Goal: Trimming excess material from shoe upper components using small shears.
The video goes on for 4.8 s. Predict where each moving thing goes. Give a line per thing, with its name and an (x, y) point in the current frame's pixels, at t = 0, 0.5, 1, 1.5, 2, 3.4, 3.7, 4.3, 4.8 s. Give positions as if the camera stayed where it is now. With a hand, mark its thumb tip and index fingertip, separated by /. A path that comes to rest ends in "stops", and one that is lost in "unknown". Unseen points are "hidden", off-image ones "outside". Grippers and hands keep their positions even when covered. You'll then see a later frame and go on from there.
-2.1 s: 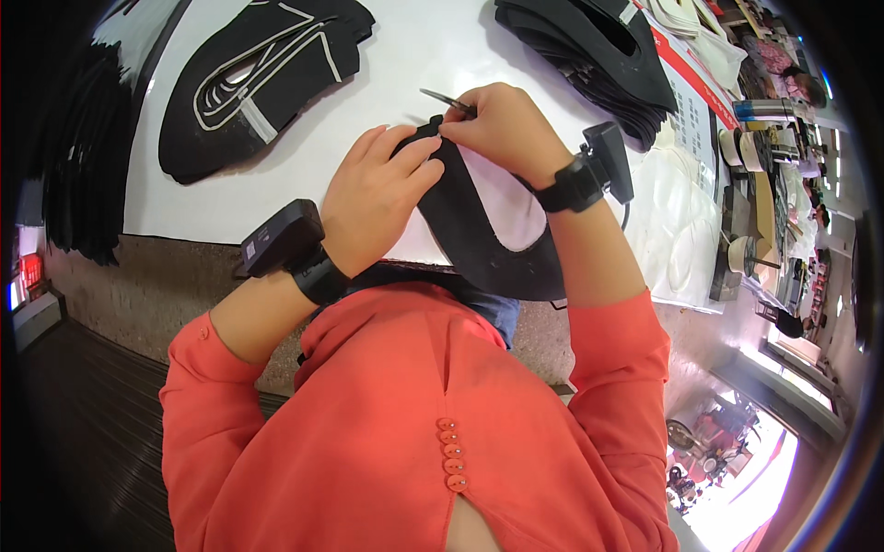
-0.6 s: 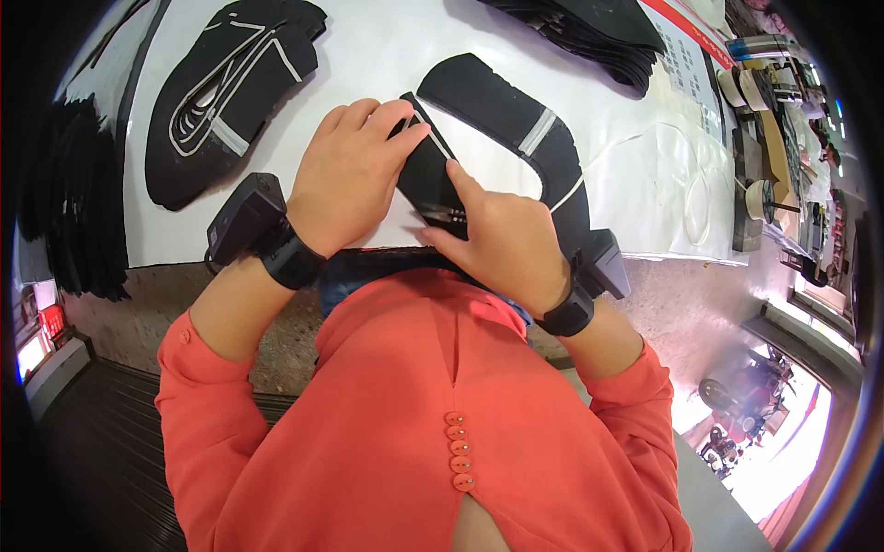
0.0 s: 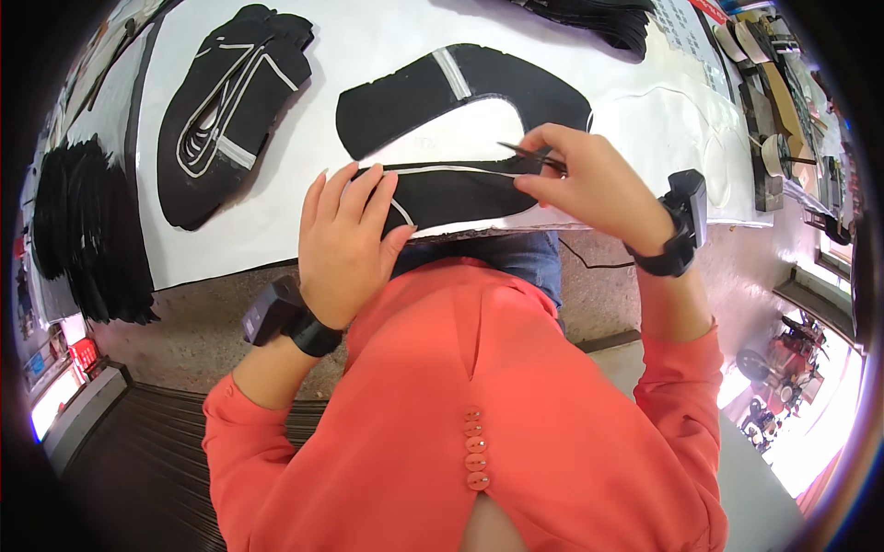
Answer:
small metal shears: (533, 155) (471, 148) (486, 128) (489, 142) (522, 144) (528, 129) (530, 118) (525, 135) (519, 142)
black U-shaped shoe upper: (552, 110) (552, 114) (552, 106) (555, 113) (564, 116) (555, 108) (553, 119) (547, 157) (539, 200)
thin white tape strand: (608, 108) (631, 97) (627, 100) (635, 88) (640, 88) (633, 85) (635, 83) (651, 93) (655, 100)
left hand: (399, 226)/(396, 176) (431, 218)/(436, 182) (432, 218)/(440, 183) (433, 218)/(444, 185) (457, 215)/(471, 190) (497, 205)/(518, 188) (500, 208)/(518, 188) (484, 217)/(503, 196) (473, 216)/(493, 199)
right hand: (519, 181)/(518, 143) (464, 167)/(483, 179) (475, 162)/(492, 171) (486, 168)/(504, 170) (514, 169)/(525, 170) (534, 159)/(547, 153) (536, 152)/(547, 146) (530, 166)/(541, 162) (525, 171)/(536, 166)

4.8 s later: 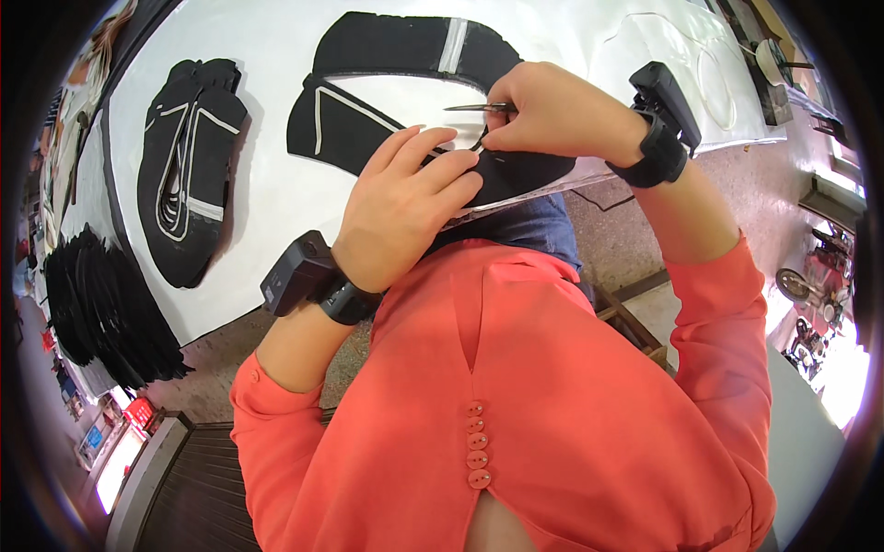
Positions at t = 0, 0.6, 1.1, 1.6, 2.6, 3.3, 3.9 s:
small metal shears: (483, 108) (484, 117) (495, 100) (490, 96) (465, 130) (477, 118) (479, 104)
black U-shaped shoe upper: (522, 166) (511, 183) (520, 173) (523, 170) (458, 196) (462, 193) (454, 190)
thin white tape strand: (622, 22) (651, 34) (652, 32) (652, 33) (663, 68) (666, 66) (686, 63)
left hand: (454, 201)/(469, 178) (444, 202)/(463, 183) (456, 192)/(477, 174) (475, 185)/(487, 168) (437, 219)/(440, 185) (441, 209)/(461, 189) (457, 199)/(476, 179)
right hand: (498, 137)/(511, 128) (495, 143)/(508, 135) (503, 134)/(519, 124) (507, 125)/(520, 113) (473, 158)/(492, 147) (487, 150)/(500, 141) (492, 134)/(507, 123)

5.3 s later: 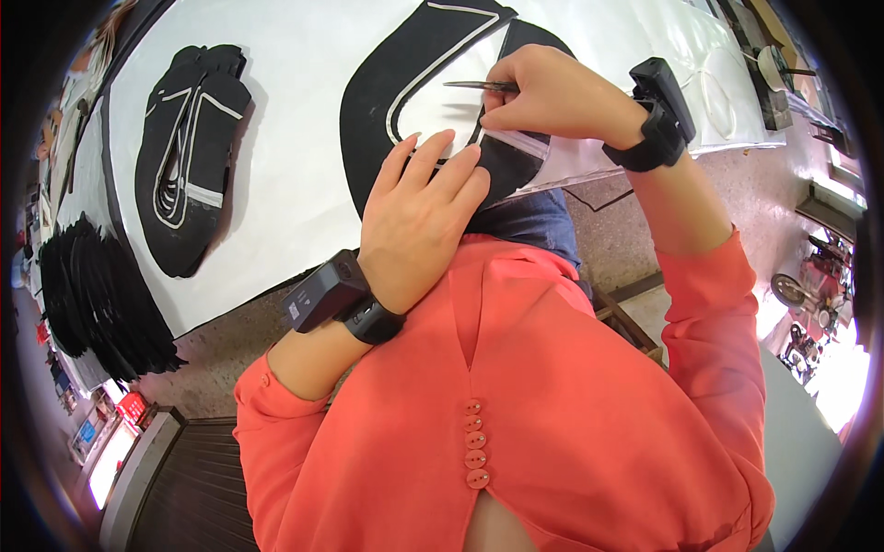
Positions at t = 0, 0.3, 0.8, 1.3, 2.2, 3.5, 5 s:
small metal shears: (483, 86) (480, 101) (489, 81) (500, 79) (515, 86) (528, 62) (598, 138)
black U-shaped shoe upper: (373, 166) (364, 162) (361, 163) (362, 161) (346, 178) (344, 164) (330, 152)
thin white tape strand: (698, 76) (685, 72) (694, 76) (704, 65) (706, 65) (715, 69) (677, 89)
left hand: (458, 199)/(476, 173) (458, 197)/(470, 179) (458, 188)/(472, 175) (464, 184)/(478, 167) (455, 210)/(471, 182) (486, 150)/(507, 136) (471, 116)/(515, 90)
right hand: (497, 119)/(511, 109) (489, 132)/(504, 124) (495, 118)/(507, 109) (505, 108)/(516, 102) (516, 120)/(530, 116) (525, 93)/(544, 90) (577, 149)/(585, 120)

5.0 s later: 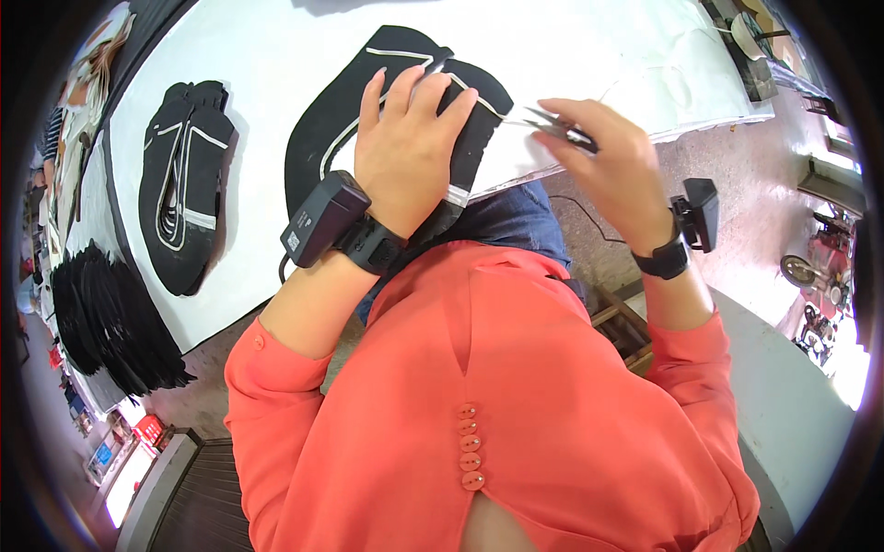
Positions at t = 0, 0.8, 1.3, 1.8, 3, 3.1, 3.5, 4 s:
small metal shears: (559, 128) (519, 130) (522, 132) (516, 119) (423, 173) (412, 173) (435, 157) (466, 118)
black U-shaped shoe upper: (307, 172) (306, 169) (308, 169) (305, 171) (338, 238) (322, 233) (144, 248) (170, 253)
left hand: (435, 125)/(473, 94) (433, 122)/(469, 88) (434, 122)/(470, 88) (433, 123)/(469, 89) (273, 235)/(268, 199) (280, 221)/(280, 188) (121, 252)/(111, 233) (129, 205)/(118, 187)
right hand: (540, 142)/(544, 113) (504, 137)/(540, 140) (509, 140)/(544, 142) (505, 125)/(538, 129) (427, 193)/(431, 170) (411, 188)/(418, 168) (420, 168)/(426, 158) (448, 129)/(452, 145)

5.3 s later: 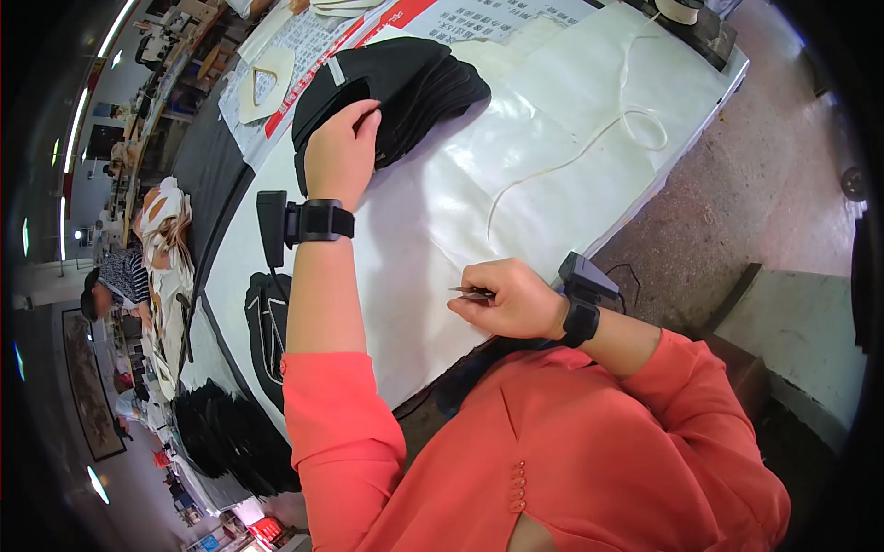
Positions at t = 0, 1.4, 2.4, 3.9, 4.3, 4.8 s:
small metal shears: (474, 293) (490, 182) (387, 257) (372, 254) (423, 244) (472, 308)
black U-shaped shoe upper: (394, 69) (467, 310) (518, 293) (503, 308) (513, 303) (523, 260)
thin white tape strand: (573, 159) (590, 96) (405, 297) (399, 290) (408, 263) (542, 239)
left hand: (374, 112)/(367, 104) (412, 365)/(394, 335) (430, 350)/(402, 325) (412, 327)/(405, 310) (408, 312)/(406, 300) (409, 312)/(406, 298)
right hand: (457, 307)/(476, 301) (506, 190)/(503, 178) (404, 277)/(412, 267) (396, 264)/(397, 250) (431, 248)/(426, 240) (480, 301)/(455, 289)

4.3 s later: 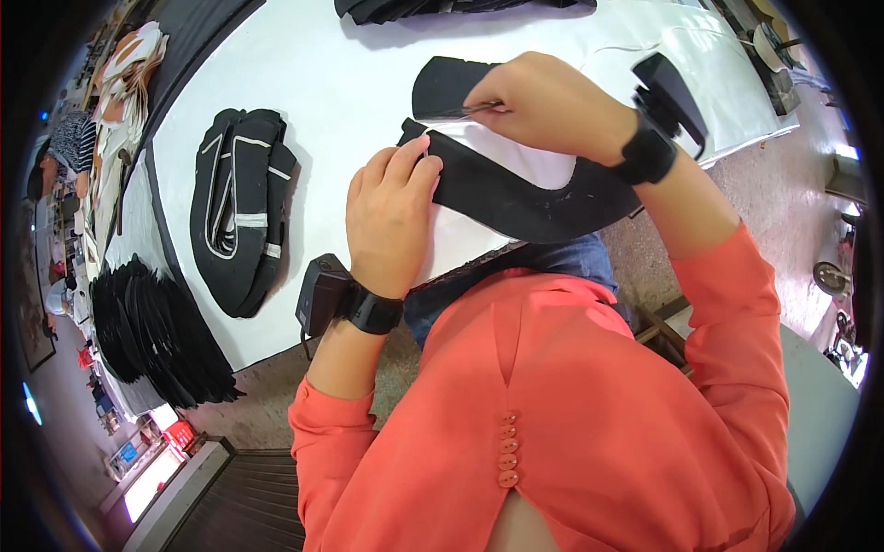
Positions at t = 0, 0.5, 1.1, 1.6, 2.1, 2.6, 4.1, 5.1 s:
small metal shears: (477, 109) (512, 199) (490, 215) (520, 198) (528, 178) (522, 158) (526, 139) (539, 126)
black U-shaped shoe upper: (580, 204) (608, 162) (613, 166) (587, 116) (564, 103) (563, 100) (560, 97) (559, 93)
thin white tape strand: (449, 124) (619, 153) (608, 149) (642, 138) (645, 131) (647, 135) (659, 110) (674, 101)
left hand: (426, 184)/(432, 166) (427, 183)/(432, 164) (420, 181)/(433, 146) (444, 216)/(430, 173) (477, 226)/(481, 192) (484, 220)/(489, 190) (482, 221)/(487, 191) (524, 215)/(531, 192)
right hand: (487, 115)/(480, 107) (522, 195)/(500, 171) (516, 203)/(517, 188) (530, 198)/(517, 175) (542, 173)/(533, 169) (530, 174)/(535, 166) (521, 166)/(542, 163) (546, 157)/(560, 150)

